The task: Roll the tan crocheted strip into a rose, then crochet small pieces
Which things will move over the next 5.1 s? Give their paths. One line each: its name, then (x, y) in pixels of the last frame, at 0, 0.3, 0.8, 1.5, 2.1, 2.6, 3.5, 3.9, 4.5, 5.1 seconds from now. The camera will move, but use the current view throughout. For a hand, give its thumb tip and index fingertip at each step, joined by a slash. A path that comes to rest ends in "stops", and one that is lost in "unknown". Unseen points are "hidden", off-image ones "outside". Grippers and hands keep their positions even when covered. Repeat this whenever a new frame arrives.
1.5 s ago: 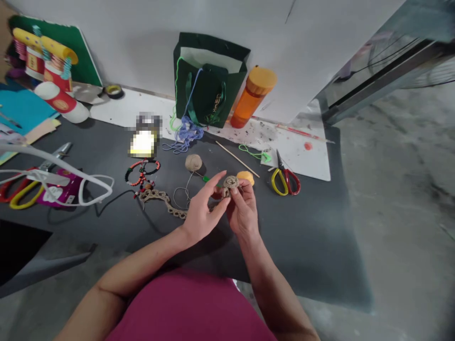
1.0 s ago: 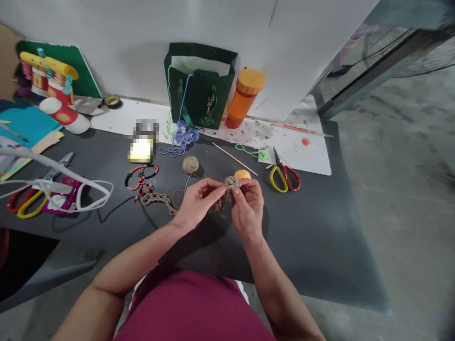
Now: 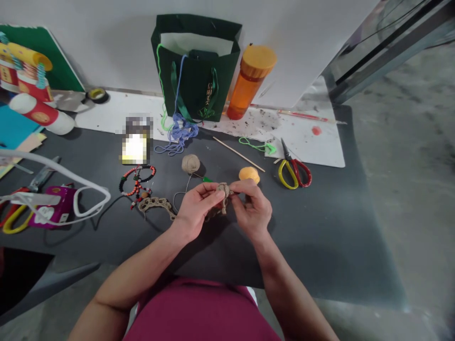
left hand: (227, 193)/(220, 190) (226, 194)/(225, 189) (224, 188)/(221, 189) (228, 192)/(224, 185) (228, 200)/(226, 189) (230, 201)/(230, 187) (228, 204)/(225, 184) (230, 205)/(224, 183) (228, 198)/(224, 183) (225, 200)/(226, 187)

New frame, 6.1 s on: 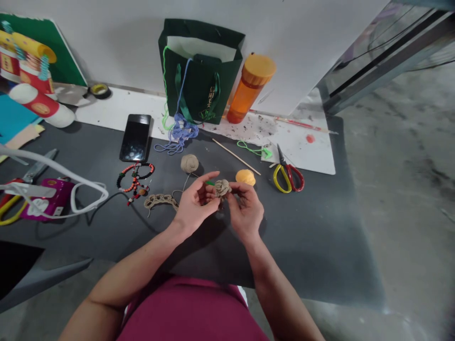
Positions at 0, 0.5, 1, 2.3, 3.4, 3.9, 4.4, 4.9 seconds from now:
tan crocheted strip: (221, 189) (217, 193) (221, 195) (230, 187) (222, 191) (228, 193) (226, 194) (230, 186)
left hand: (224, 203)/(219, 175) (226, 193)/(222, 184) (226, 202)/(227, 187) (226, 197)/(231, 189) (224, 193)/(219, 193) (227, 196)/(223, 191) (227, 197)/(224, 190) (230, 202)/(224, 190)
right hand: (226, 192)/(227, 187) (230, 195)/(219, 194) (227, 197)/(225, 190) (232, 190)/(230, 187) (227, 199)/(226, 193) (228, 194)/(230, 189) (227, 195)/(231, 191) (231, 189)/(235, 187)

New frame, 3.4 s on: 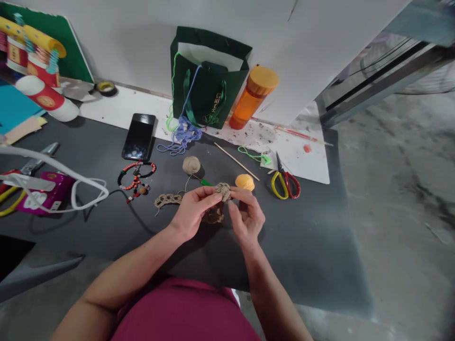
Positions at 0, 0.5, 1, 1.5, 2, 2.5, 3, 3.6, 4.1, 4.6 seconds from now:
tan crocheted strip: (223, 193) (229, 196) (226, 197) (230, 189) (226, 192) (221, 195) (224, 196) (238, 195) (233, 190) (229, 194)
left hand: (226, 195)/(220, 195) (228, 198)/(224, 193) (228, 199)/(224, 192) (230, 205)/(224, 192) (230, 199)/(224, 198) (226, 196)/(222, 194) (228, 202)/(228, 186) (235, 203)/(226, 200) (232, 201)/(223, 199) (230, 197)/(223, 201)
right hand: (228, 201)/(227, 196) (229, 197)/(231, 192) (228, 198)/(231, 194) (232, 192)/(236, 190) (231, 196)/(231, 194) (227, 198)/(228, 197) (227, 199)/(223, 195) (237, 198)/(238, 191) (230, 195)/(235, 190) (229, 201)/(233, 198)

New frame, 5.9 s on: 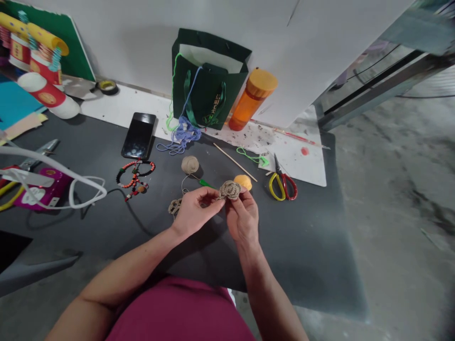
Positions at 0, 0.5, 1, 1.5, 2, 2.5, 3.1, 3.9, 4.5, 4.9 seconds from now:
left hand: (224, 202)/(222, 199) (224, 201)/(224, 202) (227, 196)/(223, 204) (222, 201)/(224, 198) (227, 203)/(228, 204) (225, 202)/(228, 204) (223, 197)/(222, 207) (227, 204)/(226, 210) (229, 205)/(228, 204) (228, 199)/(227, 207)
right hand: (230, 193)/(233, 189) (225, 195)/(231, 193) (226, 200)/(229, 197) (226, 197)/(224, 190) (233, 194)/(235, 190) (230, 196)/(234, 193) (228, 202)/(229, 196) (233, 197)/(235, 190) (234, 196)/(238, 191) (230, 203)/(236, 197)

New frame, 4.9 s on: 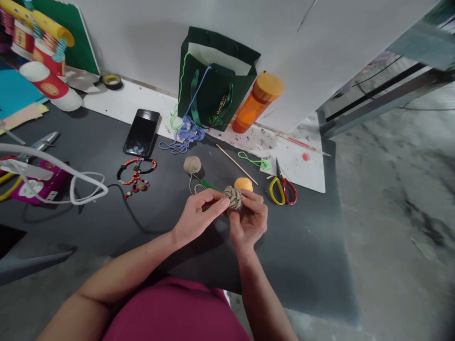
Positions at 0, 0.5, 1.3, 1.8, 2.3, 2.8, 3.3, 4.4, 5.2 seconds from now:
left hand: (231, 201)/(229, 208) (226, 205)/(225, 206) (227, 209)/(228, 204) (234, 208)/(230, 203) (226, 207)/(226, 205) (222, 208)/(224, 206) (227, 215)/(225, 211) (226, 207)/(229, 204) (229, 200)/(221, 207)
right hand: (232, 205)/(239, 200) (232, 204)/(231, 195) (236, 195)/(239, 195) (231, 204)/(239, 202) (232, 208)/(234, 204) (225, 204)/(227, 197) (232, 210)/(234, 204) (235, 198)/(235, 193) (232, 204)/(231, 196)

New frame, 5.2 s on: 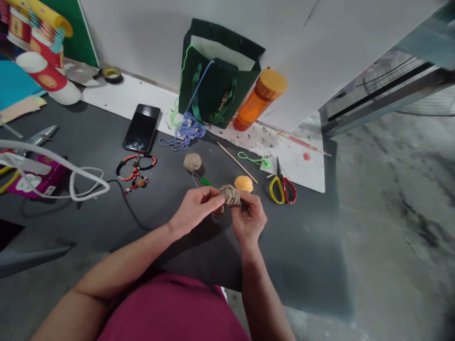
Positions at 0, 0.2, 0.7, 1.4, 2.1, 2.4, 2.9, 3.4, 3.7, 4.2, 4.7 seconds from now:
left hand: (229, 197)/(221, 205) (227, 195)/(220, 200) (222, 204)/(219, 206) (233, 205)/(231, 202) (232, 202)/(233, 205) (233, 205)/(235, 207) (239, 205)/(236, 209) (232, 205)/(236, 205) (230, 208)/(236, 206) (234, 209)/(238, 202) (232, 204)/(229, 217)
right hand: (231, 202)/(231, 194) (230, 201)/(229, 194) (233, 208)/(235, 201) (236, 197)/(243, 194) (235, 198)/(245, 197) (235, 199)/(245, 198) (226, 205)/(238, 204) (229, 205)/(231, 196) (229, 208)/(233, 202) (235, 200)/(242, 197) (232, 201)/(241, 199)

